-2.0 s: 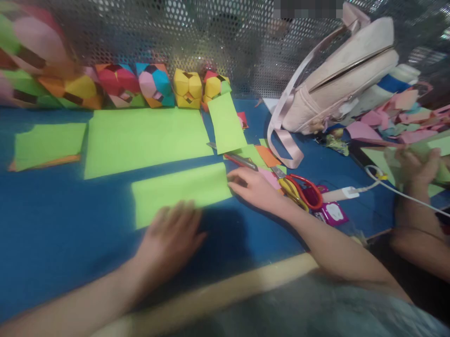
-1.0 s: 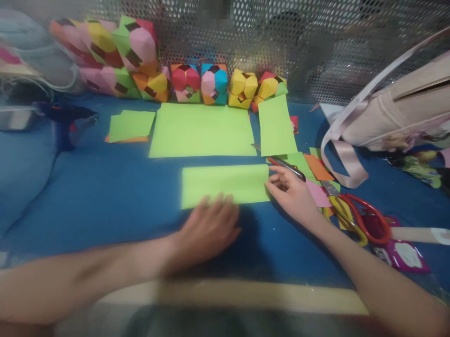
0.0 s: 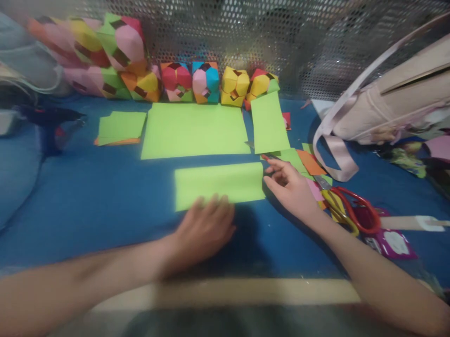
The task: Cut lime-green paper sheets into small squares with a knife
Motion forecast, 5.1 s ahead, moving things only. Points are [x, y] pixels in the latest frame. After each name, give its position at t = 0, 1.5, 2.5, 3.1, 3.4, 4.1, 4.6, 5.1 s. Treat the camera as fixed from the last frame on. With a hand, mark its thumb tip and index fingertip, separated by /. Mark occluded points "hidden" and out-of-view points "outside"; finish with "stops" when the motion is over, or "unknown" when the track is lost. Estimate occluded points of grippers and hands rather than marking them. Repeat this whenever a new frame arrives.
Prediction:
folded lime-green paper strip: [219, 184] [217, 181] [216, 178] [216, 176] stops
left hand: [232, 224]/[232, 207] [230, 217]/[229, 204] [225, 186]/[229, 183] [223, 184]/[226, 180] [226, 184]/[226, 183] [224, 184]/[231, 180] [220, 183]/[224, 174] [221, 182]/[227, 170]
right hand: [267, 177]/[266, 163] [247, 201]/[234, 202] [233, 186]/[224, 178] [226, 182]/[218, 171] [224, 186]/[213, 172] [220, 188]/[214, 173] [222, 181]/[217, 175] [221, 177]/[213, 163]

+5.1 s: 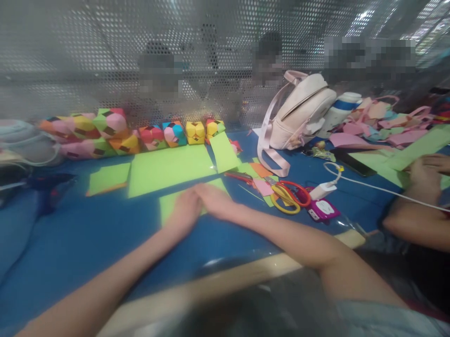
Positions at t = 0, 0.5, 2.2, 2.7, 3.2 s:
folded lime-green paper strip: [193, 198] [196, 201] [199, 189] [192, 194] [188, 209]
left hand: [199, 202]/[203, 192] [197, 207]/[187, 194] unknown
right hand: [199, 198]/[191, 190] [200, 199]/[207, 181] [214, 182]/[217, 184] [207, 193]/[214, 197] [204, 227]/[215, 224]

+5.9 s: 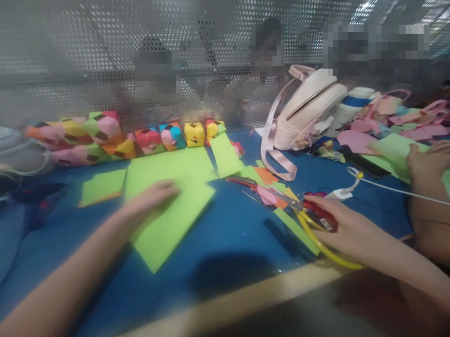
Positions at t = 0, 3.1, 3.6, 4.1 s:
folded lime-green paper strip: [173, 219] [185, 229] [184, 227] [180, 232]
scissors with red and yellow handles: [311, 217] [246, 204] [244, 205] [243, 207]
left hand: [182, 195]/[180, 192] [194, 192]/[189, 189] [194, 192]/[189, 188] [196, 195]/[192, 189]
right hand: [310, 222]/[300, 199] [243, 206]/[236, 190] [242, 207]/[234, 193] [239, 209]/[233, 193]

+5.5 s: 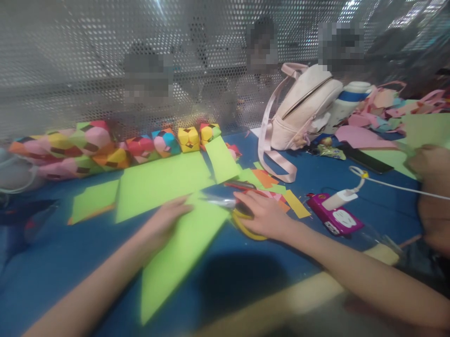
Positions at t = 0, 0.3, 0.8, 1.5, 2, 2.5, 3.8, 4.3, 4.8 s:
folded lime-green paper strip: [181, 249] [181, 249] [180, 249] [180, 249] [182, 252] [180, 252] [187, 241] [188, 237] [189, 233]
scissors with red and yellow handles: [240, 211] [241, 213] [241, 216] [239, 218] [239, 218] [239, 218] [290, 195] [279, 196] [286, 198]
right hand: [238, 213]/[233, 194] [238, 214]/[233, 196] [235, 217]/[231, 199] [234, 219]/[230, 203] [234, 218]/[230, 200] [234, 219]/[229, 202] [284, 195]/[278, 181] [277, 194]/[274, 185] [234, 201]/[232, 194]

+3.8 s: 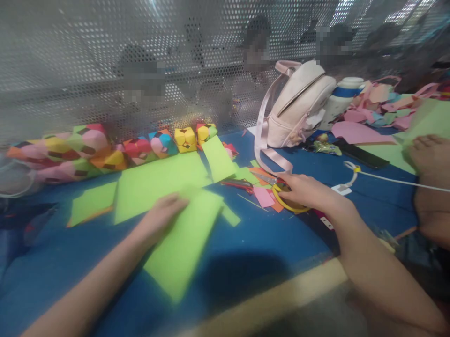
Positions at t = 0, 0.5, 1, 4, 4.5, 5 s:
folded lime-green paper strip: [185, 240] [186, 236] [187, 232] [178, 183] [183, 194] [173, 195]
scissors with red and yellow handles: [287, 192] [277, 194] [280, 200] stops
right hand: [281, 192]/[275, 178] [273, 191]/[271, 183] [231, 199]/[228, 192] [208, 195]/[213, 194] [198, 211]/[202, 206] [197, 218]/[199, 213]

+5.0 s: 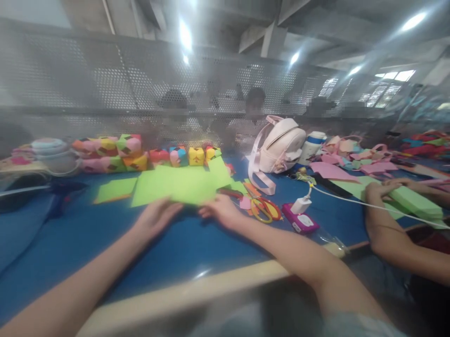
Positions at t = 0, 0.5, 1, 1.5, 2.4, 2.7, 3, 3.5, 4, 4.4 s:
folded lime-green paper strip: [186, 185] [186, 186] [185, 188] [183, 192] [180, 193] [181, 198] [181, 207] [181, 212] [181, 198] [175, 200]
left hand: [176, 199]/[173, 195] [173, 200]/[174, 196] [179, 204]/[176, 197] [180, 205]/[179, 199] [179, 207]/[182, 202] [184, 209]/[189, 207] [182, 209]/[187, 212] [181, 214]/[185, 216] [183, 213]/[184, 210] [182, 216]/[183, 210]
right hand: [199, 204]/[201, 202] [200, 204]/[200, 203] [199, 204]/[201, 204] [198, 207]/[200, 207] [197, 205]/[201, 211] [197, 208]/[203, 215] [200, 214]/[204, 226] [202, 225]/[202, 234] [200, 212]/[202, 219] [199, 211]/[204, 217]

